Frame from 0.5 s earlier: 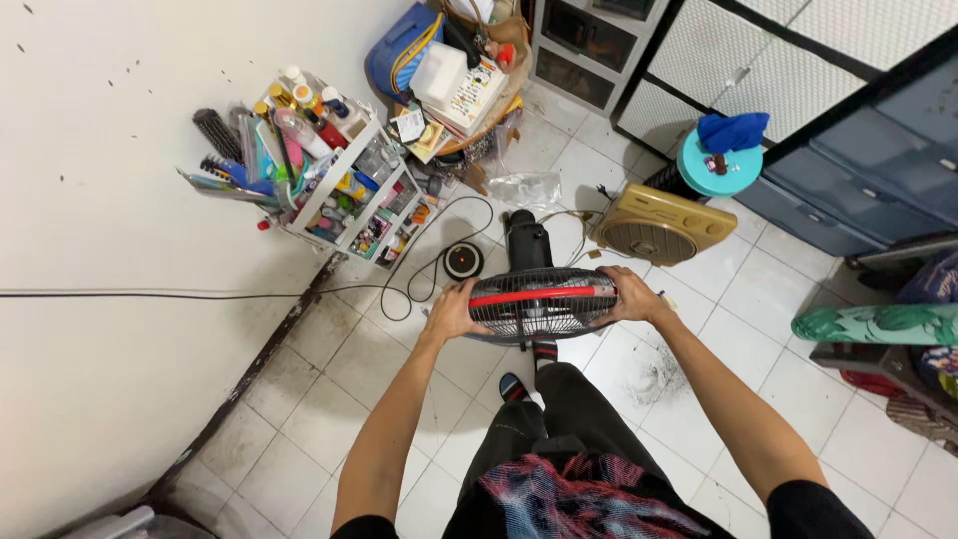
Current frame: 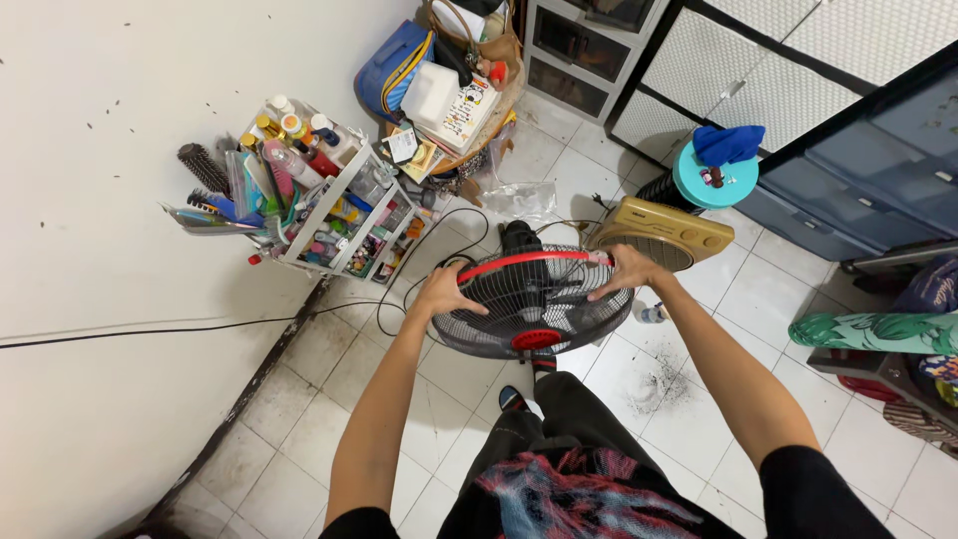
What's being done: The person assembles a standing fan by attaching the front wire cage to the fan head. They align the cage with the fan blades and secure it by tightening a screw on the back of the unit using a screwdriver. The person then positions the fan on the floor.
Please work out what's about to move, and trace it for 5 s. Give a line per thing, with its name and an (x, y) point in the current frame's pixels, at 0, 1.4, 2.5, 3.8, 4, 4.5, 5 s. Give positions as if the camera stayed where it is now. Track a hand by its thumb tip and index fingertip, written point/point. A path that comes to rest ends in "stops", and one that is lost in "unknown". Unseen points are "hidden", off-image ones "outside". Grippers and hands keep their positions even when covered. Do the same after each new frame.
left hand: (482, 314)/(466, 264) (472, 396)/(456, 378) outside (436, 463)/(472, 426) (438, 453)/(475, 416) (444, 464)/(481, 423) (447, 475)/(482, 425)
right hand: (595, 304)/(594, 256) (613, 356)/(631, 331) (684, 519)/(678, 499) (684, 416)/(649, 388) (682, 412)/(648, 386) (687, 415)/(654, 384) (677, 394)/(643, 363)

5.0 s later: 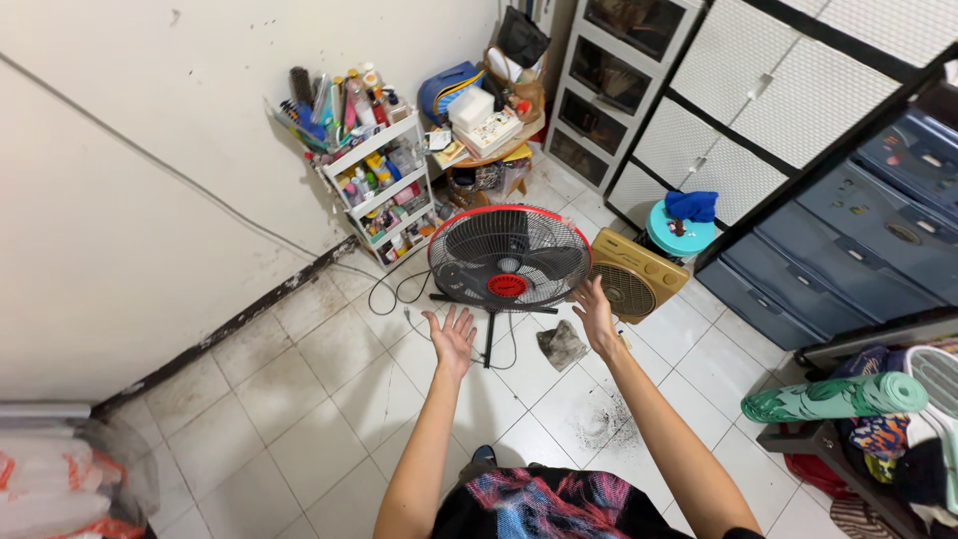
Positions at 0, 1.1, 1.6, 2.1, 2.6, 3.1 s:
right hand: (600, 277)/(585, 279) (616, 289)/(599, 291) (618, 301)/(600, 298) (615, 308)/(596, 301) (615, 307)/(597, 299) (673, 314)/(651, 283)

